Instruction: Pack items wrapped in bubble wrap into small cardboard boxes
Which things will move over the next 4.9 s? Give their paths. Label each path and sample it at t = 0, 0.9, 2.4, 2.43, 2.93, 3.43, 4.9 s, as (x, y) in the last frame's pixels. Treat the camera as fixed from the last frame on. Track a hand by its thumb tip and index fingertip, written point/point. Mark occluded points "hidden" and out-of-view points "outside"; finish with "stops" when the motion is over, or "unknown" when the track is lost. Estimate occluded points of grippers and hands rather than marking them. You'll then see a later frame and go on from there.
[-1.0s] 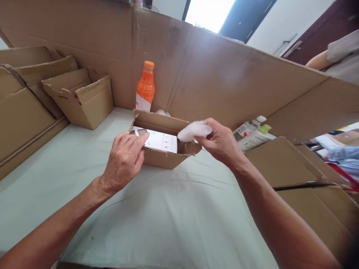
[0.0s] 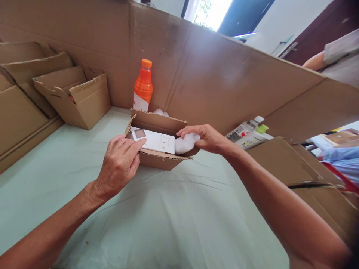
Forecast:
small cardboard box with white carton: (160, 140) (159, 141) (170, 183) (172, 184) (260, 186) (269, 168) (263, 161)
bubble wrap piece: (186, 143) (181, 148) (200, 197) (200, 197) hidden hidden hidden
left hand: (135, 151)/(147, 142) (137, 151)/(150, 140) (132, 204)/(126, 189) (134, 204)/(127, 189) (229, 180)/(218, 154) (241, 175)/(238, 158) (113, 130)/(114, 122)
right hand: (195, 143)/(180, 142) (184, 148)/(176, 152) (197, 217)/(201, 199) (197, 216)/(201, 200) (255, 216)/(262, 211) (251, 196)/(255, 189) (245, 192)/(243, 191)

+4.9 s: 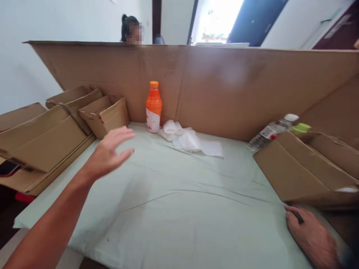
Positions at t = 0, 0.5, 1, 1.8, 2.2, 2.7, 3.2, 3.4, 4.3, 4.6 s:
small cardboard box with red snack packs: (107, 116) (115, 126) (144, 193) (163, 151) (162, 148) (165, 152) stops
bubble wrap sheet: (210, 148) (210, 148) (210, 148) (210, 148) (211, 148) (248, 167) (226, 199) (202, 224) (207, 208) (206, 214)
left hand: (126, 142)/(127, 135) (108, 128)/(112, 117) (88, 207)/(72, 175) (149, 168)/(142, 157) (147, 169)/(141, 160) (145, 172)/(136, 155) (198, 236)/(188, 192) (188, 247)/(176, 207) (176, 238)/(197, 229) (182, 229)/(193, 231)

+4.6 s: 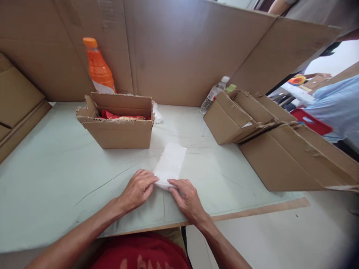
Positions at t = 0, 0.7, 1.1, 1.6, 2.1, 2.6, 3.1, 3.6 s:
small cardboard box with red snack packs: (119, 122) (119, 122) (119, 122) (119, 122) (119, 122) (121, 131) (114, 160) (110, 154)
bubble wrap sheet: (169, 167) (165, 177) (165, 173) (154, 198) (167, 184) (181, 177) (146, 143) hidden
left hand: (151, 183)/(160, 181) (150, 189)/(158, 178) (151, 188)/(153, 171) (153, 199)/(150, 185) (123, 158)/(120, 139) (103, 147)/(112, 146) (79, 194)/(92, 189) (82, 187)/(91, 184)
right hand: (172, 187)/(166, 181) (174, 195)/(171, 186) (171, 187)/(166, 181) (165, 199)/(161, 193) (170, 182)/(168, 181) (186, 174)/(183, 172) (144, 145)/(142, 146) unknown

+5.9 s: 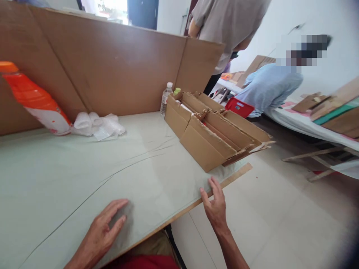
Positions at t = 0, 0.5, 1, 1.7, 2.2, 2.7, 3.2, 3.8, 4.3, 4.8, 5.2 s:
small cardboard box with white and blue pouches: outside outside outside outside outside (31, 181) (67, 151) (73, 149) (58, 148) (53, 144) (46, 145)
bubble wrap sheet: hidden hidden hidden hidden hidden hidden hidden (83, 93) (110, 138) (110, 138) (115, 143)
left hand: (123, 214)/(128, 203) (76, 238)/(80, 225) (57, 233)/(65, 218) unknown
right hand: (202, 188)/(206, 178) (178, 197)/(173, 189) (177, 195)/(174, 185) (177, 193)/(175, 185) (120, 205)/(113, 190) (99, 188)/(91, 171) (117, 145)/(108, 143) (99, 100)/(97, 95) (137, 138)/(137, 134) (113, 156)/(105, 144) (132, 154)/(124, 154)

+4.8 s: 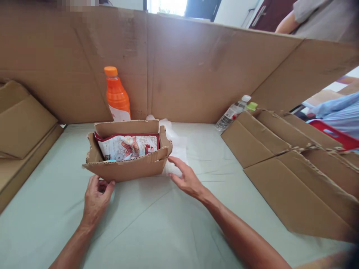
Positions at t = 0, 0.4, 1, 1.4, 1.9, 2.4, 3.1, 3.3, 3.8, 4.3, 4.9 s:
small cardboard box with white and blue pouches: (129, 153) (129, 157) (129, 157) (129, 157) (129, 157) (129, 157) (129, 157) (128, 154) (126, 152) (153, 153) (228, 160)
bubble wrap sheet: (177, 155) (175, 160) (172, 223) (169, 221) (170, 234) (171, 244) (127, 138) (118, 154) (123, 153) stops
left hand: (113, 180)/(106, 178) (106, 183)/(91, 169) (160, 235)/(160, 210) (162, 239)/(159, 214) (155, 232)/(155, 213) (155, 244)/(161, 213) (107, 181)/(115, 167) (105, 180)/(114, 168) (90, 184)/(79, 165) (128, 186)/(119, 166) (203, 170)/(190, 145)
right hand: (172, 175)/(166, 159) (188, 176)/(178, 172) (202, 235)/(194, 224) (182, 234)/(169, 226) (177, 228)/(174, 209) (179, 236)/(171, 224) (145, 138)/(145, 134) (138, 153)/(138, 153) (174, 129)/(173, 129) (178, 173)/(176, 165) (236, 204)/(243, 186)

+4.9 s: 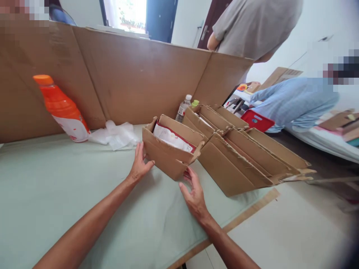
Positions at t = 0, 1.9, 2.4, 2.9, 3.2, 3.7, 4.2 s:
small cardboard box with white and blue pouches: (171, 148) (174, 131) stops
small cardboard box with red and white packets: outside outside outside (54, 203) (60, 197) (76, 160) (78, 159)
left hand: (155, 161)/(145, 142) outside outside outside (53, 229)/(45, 222) (73, 185)/(56, 180) (72, 185)/(55, 179)

